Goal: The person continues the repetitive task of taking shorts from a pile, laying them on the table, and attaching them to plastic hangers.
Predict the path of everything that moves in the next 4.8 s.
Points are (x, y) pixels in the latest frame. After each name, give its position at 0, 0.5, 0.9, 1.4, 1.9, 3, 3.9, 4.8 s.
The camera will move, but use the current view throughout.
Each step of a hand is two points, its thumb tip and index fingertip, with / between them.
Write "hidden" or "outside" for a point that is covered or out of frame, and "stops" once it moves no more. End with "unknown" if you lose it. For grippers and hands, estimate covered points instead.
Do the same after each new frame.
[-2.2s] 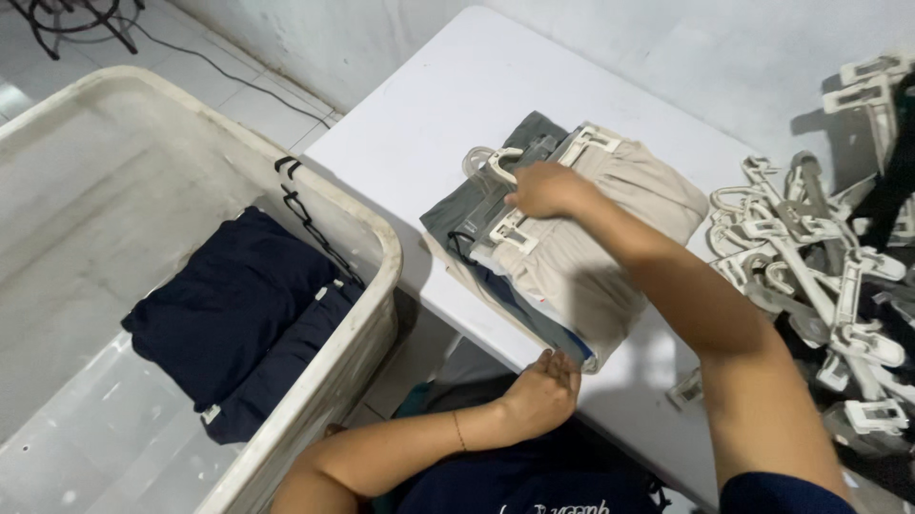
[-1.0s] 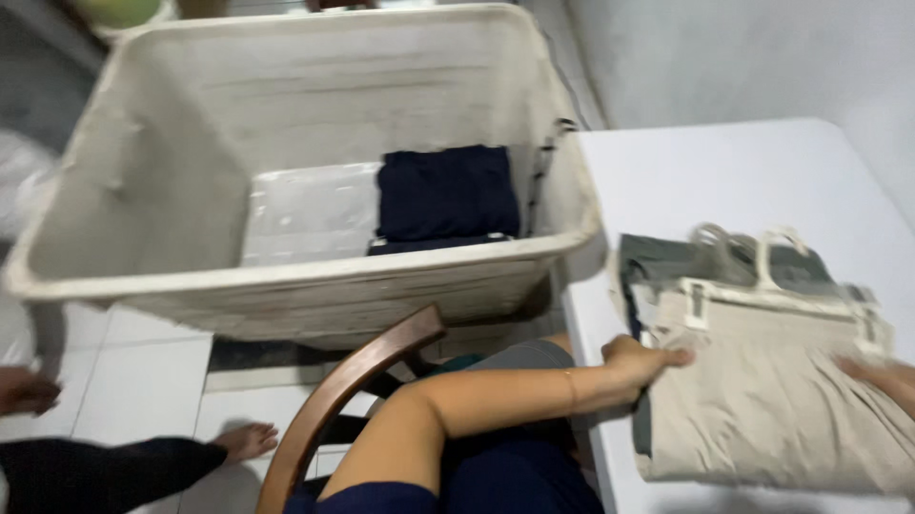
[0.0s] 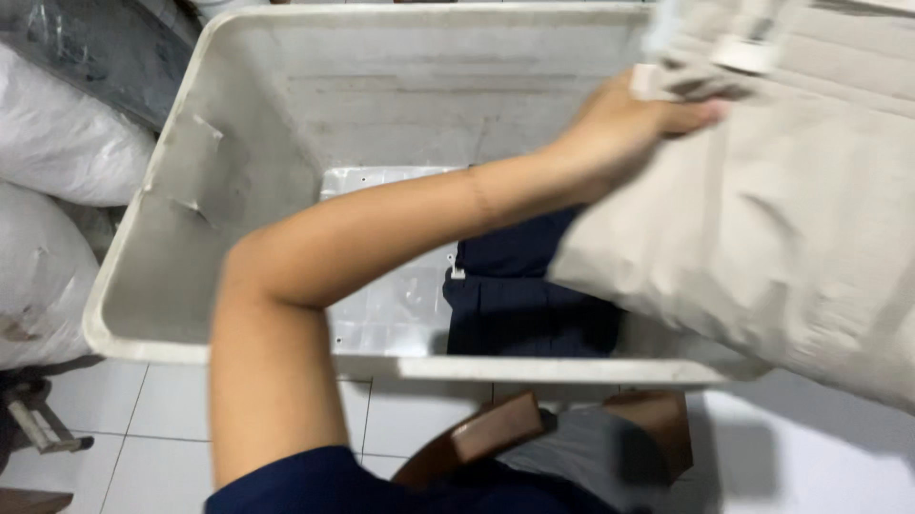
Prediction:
stack of folded shorts on hangers, beige on top: (765, 186) outside (380, 134) (383, 148) (385, 167) (377, 161) (380, 154) (383, 136)
left hand: (721, 114)/(718, 76) (381, 90)/(368, 74) (331, 158)/(332, 175) (342, 142)/(325, 164) (363, 177)/(335, 203) (356, 190)/(334, 174) (359, 147)/(312, 154) (430, 192)/(422, 163)
right hand: (903, 181)/(880, 184) (535, 110)/(550, 122) (426, 171)/(440, 184) (443, 151)/(451, 176) (419, 191)/(449, 202) (438, 217)/(454, 180) (445, 170)/(448, 182) (464, 164)/(462, 146)

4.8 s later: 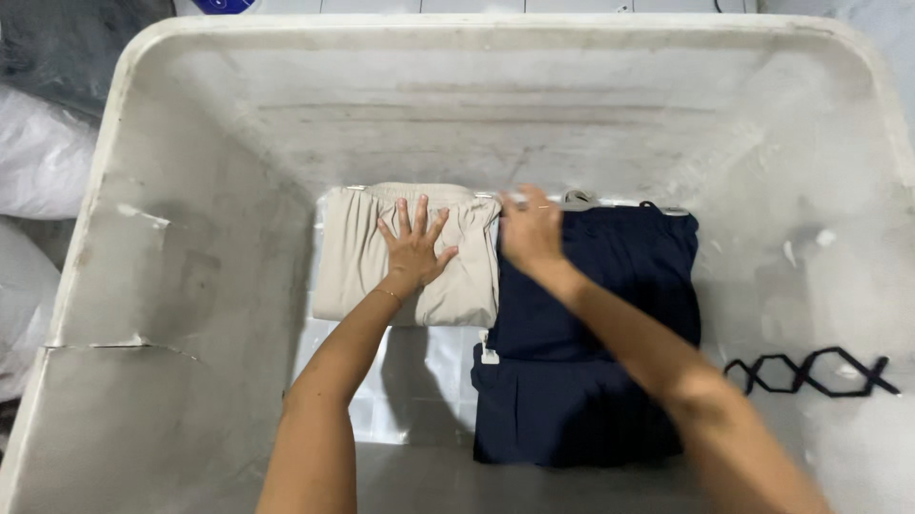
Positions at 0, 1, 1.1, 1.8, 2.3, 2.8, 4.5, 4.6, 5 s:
stack of folded shorts on hangers, beige on top: (407, 257) outside outside hidden hidden hidden hidden hidden hidden
left hand: (457, 251)/(446, 212) outside/(744, 474) outside/(779, 505) unknown
right hand: (503, 220)/(501, 198) outside outside unknown

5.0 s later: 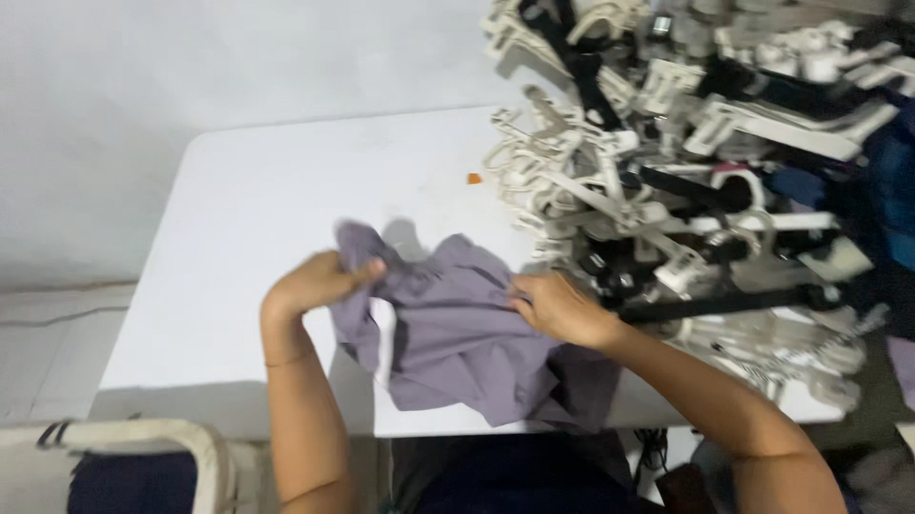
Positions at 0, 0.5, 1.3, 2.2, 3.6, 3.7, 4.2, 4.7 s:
purple shorts with a black logo: (465, 331) (461, 336) (451, 293) (470, 267) (427, 355) (424, 358) (437, 355) (432, 311)
left hand: (385, 262)/(355, 281) (395, 276)/(356, 252) (363, 283)/(355, 268) (413, 313)/(414, 314) (396, 277)/(413, 242) (393, 252)/(407, 236) (349, 246)/(345, 260) (362, 207)/(339, 200)
right hand: (510, 298)/(509, 293) (483, 293)/(480, 261) (466, 314)/(467, 257) (536, 312)/(539, 270) (477, 253)/(466, 239) (492, 250)/(474, 231) (558, 244)/(556, 239) (504, 192)/(524, 180)

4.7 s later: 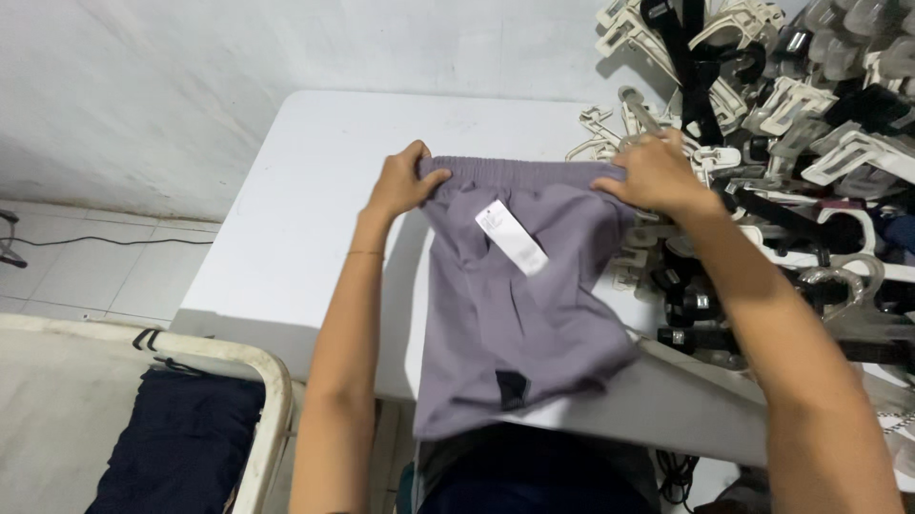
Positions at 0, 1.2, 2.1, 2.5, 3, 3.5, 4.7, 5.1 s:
purple shorts with a black logo: (518, 293) (509, 285) (526, 302) (519, 300) (525, 301) (524, 312) (529, 317) (529, 317)
left hand: (450, 182)/(429, 171) (443, 283)/(431, 273) (428, 307)/(420, 305) (439, 306)/(424, 295) (439, 288)/(425, 281) (462, 223)/(433, 197) (506, 258)/(511, 230) (454, 274)/(455, 264)
right hand: (593, 190)/(615, 181) (541, 307)/(561, 281) (613, 310)/(618, 304) (551, 335)/(557, 335) (454, 421)/(458, 418) (531, 236)/(534, 204) (537, 292)/(558, 248) (643, 242)/(634, 225)

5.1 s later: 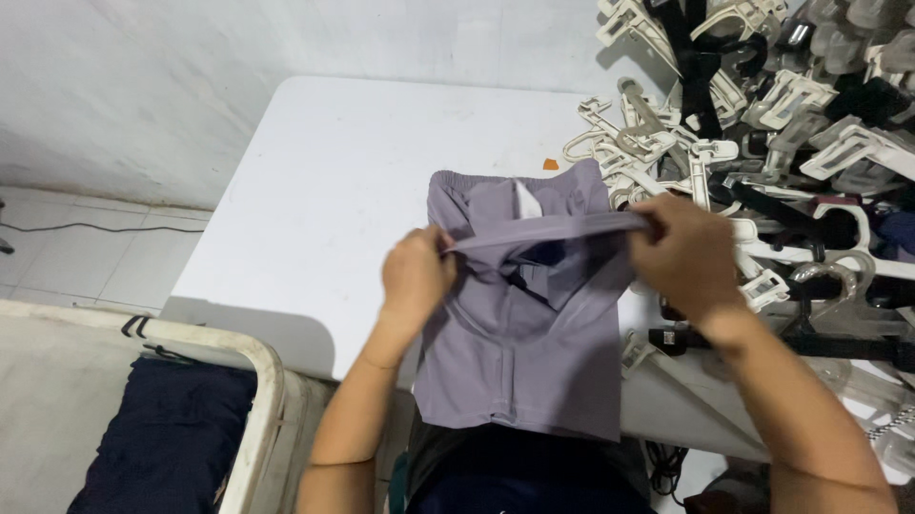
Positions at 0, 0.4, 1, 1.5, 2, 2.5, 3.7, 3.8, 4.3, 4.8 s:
left hand: (446, 263)/(448, 253) (414, 377)/(428, 377) (573, 327)/(568, 303) (572, 269)/(579, 271) (578, 175)/(556, 173) (590, 157)/(586, 152) (524, 294)/(511, 282) (493, 328)/(475, 304) (425, 346)/(410, 323) (430, 280)/(407, 266)
right hand: (637, 232)/(628, 215) (684, 342)/(662, 352) (574, 213)/(602, 208) (608, 181)/(627, 182) (570, 236)/(604, 208) (565, 208)/(582, 209) (602, 390)/(589, 355) (632, 409)/(601, 367) (634, 421)/(616, 403) (606, 361)/(600, 356)

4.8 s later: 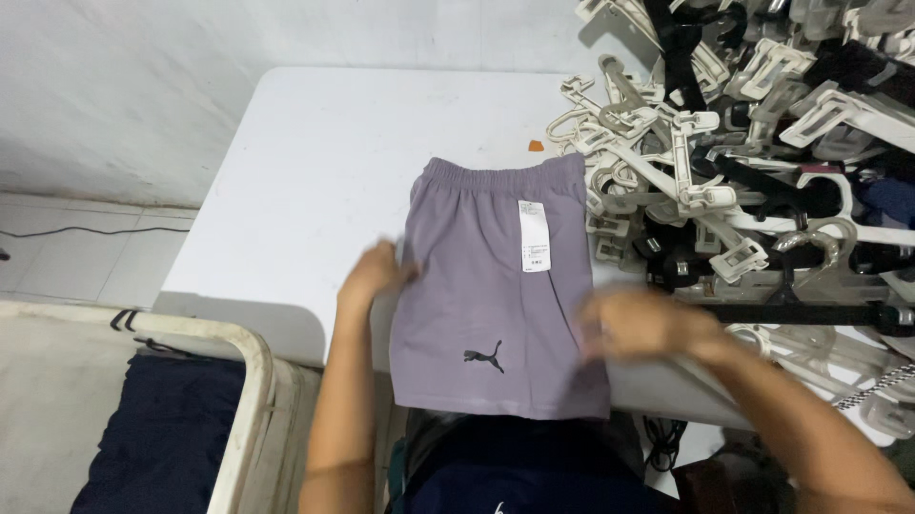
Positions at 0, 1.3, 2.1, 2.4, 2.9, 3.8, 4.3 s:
white plastic clip hanger: (701, 378) (701, 378) (706, 377) (733, 380) (819, 332) (559, 144) (558, 127)
left hand: (415, 266)/(393, 254) (479, 198)/(463, 164) (648, 341)/(651, 318) (651, 351)/(656, 320) (677, 327)/(662, 314) (413, 157)/(405, 154) (430, 179)/(428, 166)
right hand: (589, 338)/(584, 335) (569, 196)/(573, 170) (702, 394)/(718, 393) (717, 396)/(726, 387) (824, 332)/(802, 330) (434, 142)/(434, 133) (438, 126)/(438, 127)

